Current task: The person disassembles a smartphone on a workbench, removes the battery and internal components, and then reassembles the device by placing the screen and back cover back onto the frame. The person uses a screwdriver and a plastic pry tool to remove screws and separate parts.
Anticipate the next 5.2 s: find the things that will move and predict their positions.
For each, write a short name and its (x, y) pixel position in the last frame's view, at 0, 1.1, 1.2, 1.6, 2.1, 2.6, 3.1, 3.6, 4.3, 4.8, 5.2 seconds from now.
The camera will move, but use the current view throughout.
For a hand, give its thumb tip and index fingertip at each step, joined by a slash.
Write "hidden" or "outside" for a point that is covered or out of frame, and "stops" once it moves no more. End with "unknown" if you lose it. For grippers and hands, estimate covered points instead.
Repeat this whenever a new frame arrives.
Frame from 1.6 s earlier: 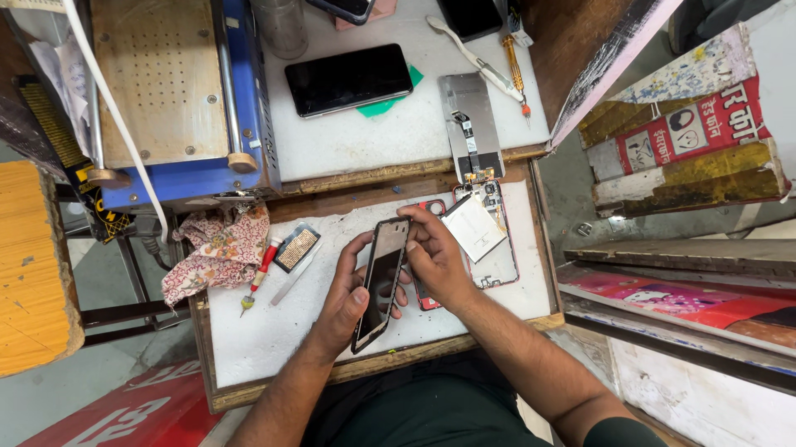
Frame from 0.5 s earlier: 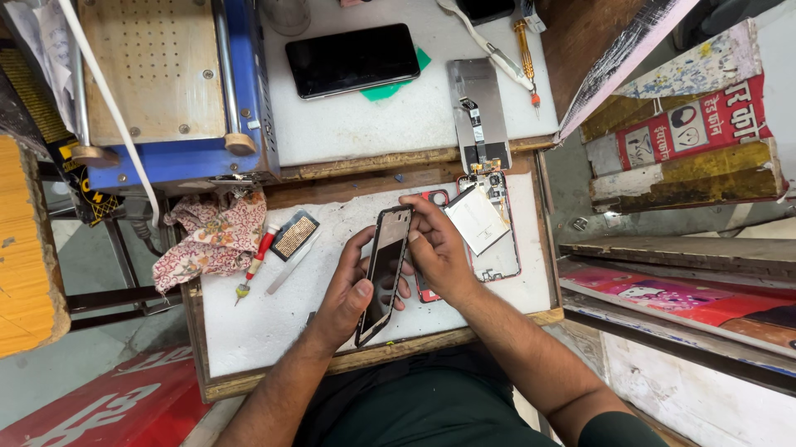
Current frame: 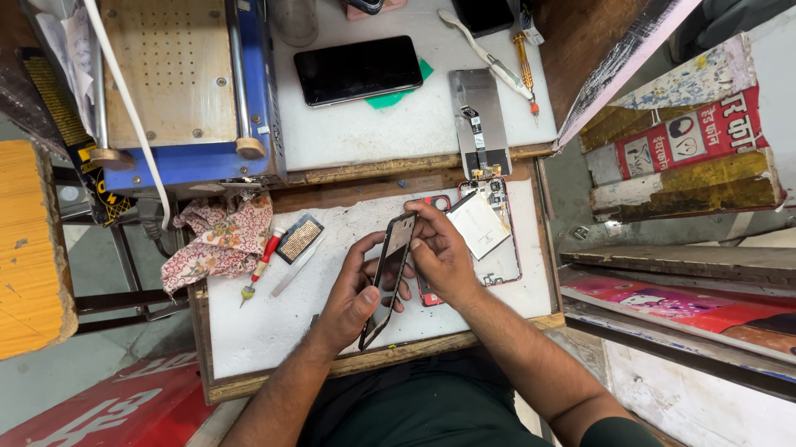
silver and black phone frame: (388, 279) (408, 261) (409, 262) (396, 264) (350, 256) (343, 253) (340, 259) (359, 284) (327, 263) (357, 268) (365, 276)
left hand: (374, 290)/(386, 236) (418, 306)/(388, 236) (419, 305)/(388, 237) (401, 301)/(375, 231) (312, 265)/(371, 235) (303, 263)/(365, 232) (317, 292)/(359, 234) (349, 342)/(385, 255) (330, 317)/(319, 234) (372, 304)/(338, 255) (373, 302)/(356, 256)
right hand: (414, 243)/(408, 206) (418, 245)/(420, 238) (417, 245)/(424, 239) (413, 241)/(422, 246) (402, 318)/(407, 319) (397, 311)/(392, 311) (394, 302)/(385, 297) (394, 294)/(378, 281) (447, 260)/(436, 263) (441, 254)/(434, 246) (466, 239)/(461, 230)

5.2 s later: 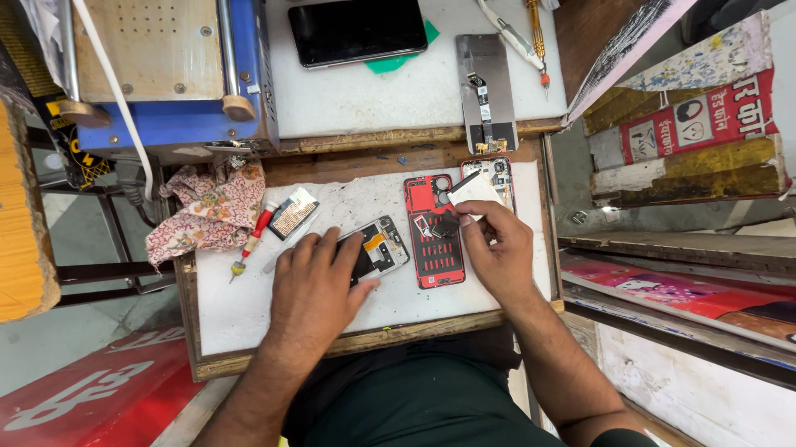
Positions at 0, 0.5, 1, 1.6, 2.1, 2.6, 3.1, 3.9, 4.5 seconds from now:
silver and black phone frame: (361, 255) (357, 256) (352, 259) (364, 236) (347, 207) (355, 207) (387, 179) (398, 213) (397, 219)
left hand: (369, 280)/(353, 233) (352, 220)/(351, 217) (354, 296)/(355, 240) (346, 258)/(360, 213) (310, 211)/(363, 191) (313, 215)/(374, 201) (359, 223)/(374, 205) (363, 214)/(345, 194) (367, 214)/(353, 180)
right hand: (466, 218)/(461, 209) (498, 208)/(496, 203) (491, 216)/(488, 212) (484, 212)/(479, 209) (446, 242)/(435, 237) (389, 274)/(402, 214) (417, 252)/(442, 192) (401, 221)/(370, 202) (401, 221)/(374, 199)

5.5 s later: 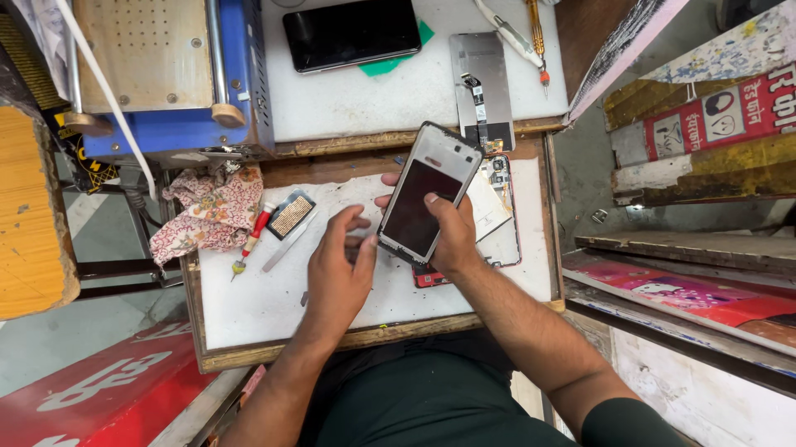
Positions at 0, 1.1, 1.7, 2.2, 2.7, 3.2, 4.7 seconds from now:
silver and black phone frame: (428, 195) (385, 224) (381, 228) (357, 225) (352, 240) (348, 264) (344, 265)
left hand: (373, 238)/(362, 209) (334, 253)/(338, 234) (300, 252)/(287, 246) (214, 182)/(196, 171) (264, 217)/(256, 220) (313, 249)/(308, 241) (295, 227)/(290, 221)
right hand: (431, 200)/(405, 170) (403, 225)/(384, 196) (410, 191)/(399, 178) (400, 189)/(384, 179) (385, 212)/(375, 188) (378, 268)/(354, 236) (379, 266)/(357, 239)

